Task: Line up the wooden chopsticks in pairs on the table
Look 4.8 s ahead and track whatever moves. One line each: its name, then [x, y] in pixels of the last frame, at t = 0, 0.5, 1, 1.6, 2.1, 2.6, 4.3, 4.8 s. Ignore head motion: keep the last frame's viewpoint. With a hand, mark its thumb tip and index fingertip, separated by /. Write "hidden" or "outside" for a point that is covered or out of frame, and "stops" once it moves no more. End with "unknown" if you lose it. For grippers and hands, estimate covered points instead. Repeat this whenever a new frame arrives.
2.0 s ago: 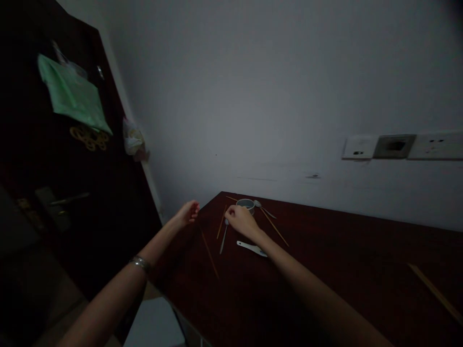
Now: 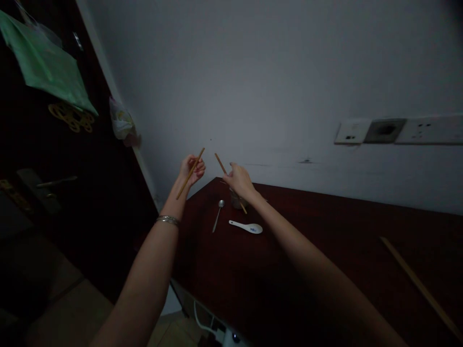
wooden chopstick: [190, 173] [292, 191] [312, 214] [319, 213] [319, 216] [318, 220] [379, 269] [381, 269]
wooden chopstick: [231, 183] [303, 198] [319, 215] [318, 215] [317, 218] [317, 223] [383, 271] [386, 271]
left hand: [198, 156]/[199, 162] [285, 165]/[283, 173] [312, 192]/[309, 199] [314, 191]/[310, 195] [314, 186]/[313, 190] [314, 189]/[313, 193] [371, 233]/[364, 234] unknown
right hand: [225, 176]/[227, 167] [300, 187]/[299, 184] [313, 199]/[312, 199] [313, 200]/[312, 199] [312, 202]/[309, 201] [313, 204]/[309, 206] [438, 244]/[435, 246] [415, 242]/[419, 251]

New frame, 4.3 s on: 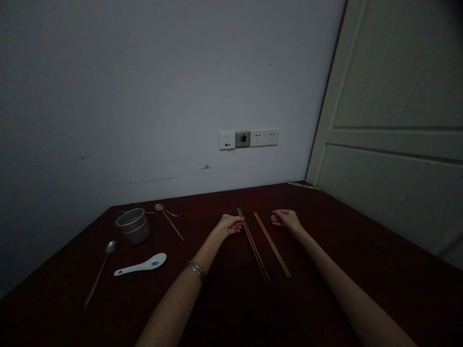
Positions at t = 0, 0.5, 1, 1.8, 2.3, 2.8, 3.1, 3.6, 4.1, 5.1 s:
right hand: [273, 211]/[272, 213] [262, 216]/[265, 221] [250, 232]/[255, 235] [251, 236]/[252, 234] [250, 233]/[253, 233] [262, 226]/[268, 229] [263, 230]/[265, 229] [260, 230]/[264, 230] [263, 222]/[266, 228] [181, 224]/[183, 225]

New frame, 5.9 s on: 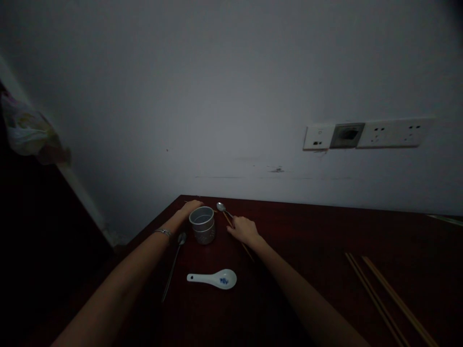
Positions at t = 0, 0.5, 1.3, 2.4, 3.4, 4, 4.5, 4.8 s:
wooden chopstick: [198, 207] [200, 208] [177, 160] [343, 259] [337, 264] [333, 280] [341, 281] [340, 286]
wooden chopstick: [238, 237] [237, 239] [288, 236] [363, 268] [346, 269] [343, 288] [352, 289] [352, 296]
left hand: [203, 210]/[204, 212] [207, 209]/[206, 210] [181, 158]/[179, 155] [347, 241]/[343, 238] [342, 241]/[335, 236] [330, 232]/[324, 235] [337, 236]/[329, 229] [338, 239]/[331, 237]
right hand: [229, 227]/[235, 226] [231, 229]/[232, 226] [272, 213]/[276, 221] [357, 245]/[346, 248] [338, 248]/[328, 248] [326, 254]/[324, 257] stops

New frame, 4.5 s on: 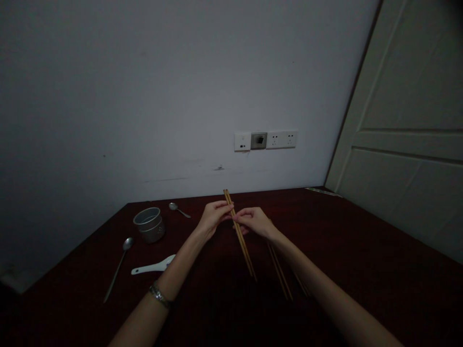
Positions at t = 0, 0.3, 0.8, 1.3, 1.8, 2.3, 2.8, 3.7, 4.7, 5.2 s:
wooden chopstick: [238, 233] [240, 237] [244, 250] [248, 254] [250, 254] [249, 251] [249, 256] [248, 257] [251, 258] [252, 258]
wooden chopstick: [242, 235] [243, 240] [247, 252] [252, 256] [253, 257] [253, 254] [257, 257] [257, 258] stops
left hand: [235, 206]/[235, 204] [237, 209]/[237, 209] [244, 220]/[242, 222] [251, 230]/[247, 225] [250, 229]/[245, 223] [251, 226]/[246, 225] [246, 231]/[246, 234] [244, 234]/[244, 233] [246, 235]/[248, 235] [243, 230]/[244, 228]
right hand: [233, 217]/[235, 220] [235, 219]/[236, 222] [260, 217]/[261, 225] [275, 217]/[275, 223] [248, 243]/[250, 240] [246, 238]/[250, 235] [247, 243]/[252, 241] [250, 245]/[252, 244] stops

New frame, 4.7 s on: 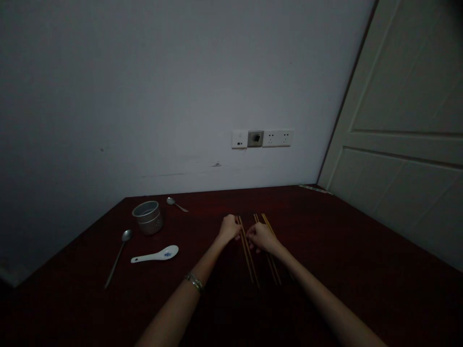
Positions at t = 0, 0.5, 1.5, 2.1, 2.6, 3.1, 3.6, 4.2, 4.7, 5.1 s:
right hand: [248, 236]/[247, 238] [247, 238]/[246, 238] [244, 240]/[248, 242] [242, 235]/[246, 241] [245, 233]/[247, 238] [252, 223]/[250, 222] [271, 224]/[268, 225] [257, 227]/[262, 227] [262, 230]/[263, 230] [266, 231]/[265, 233]

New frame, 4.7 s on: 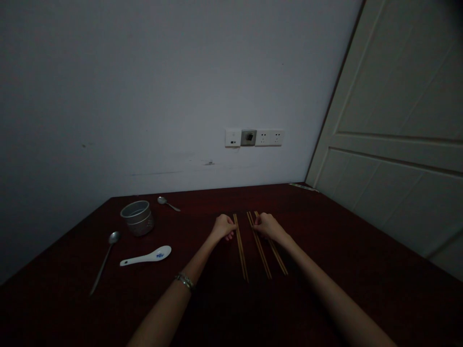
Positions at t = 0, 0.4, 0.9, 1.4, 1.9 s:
right hand: [255, 227]/[256, 228] [259, 228]/[258, 230] [257, 229]/[259, 235] stops

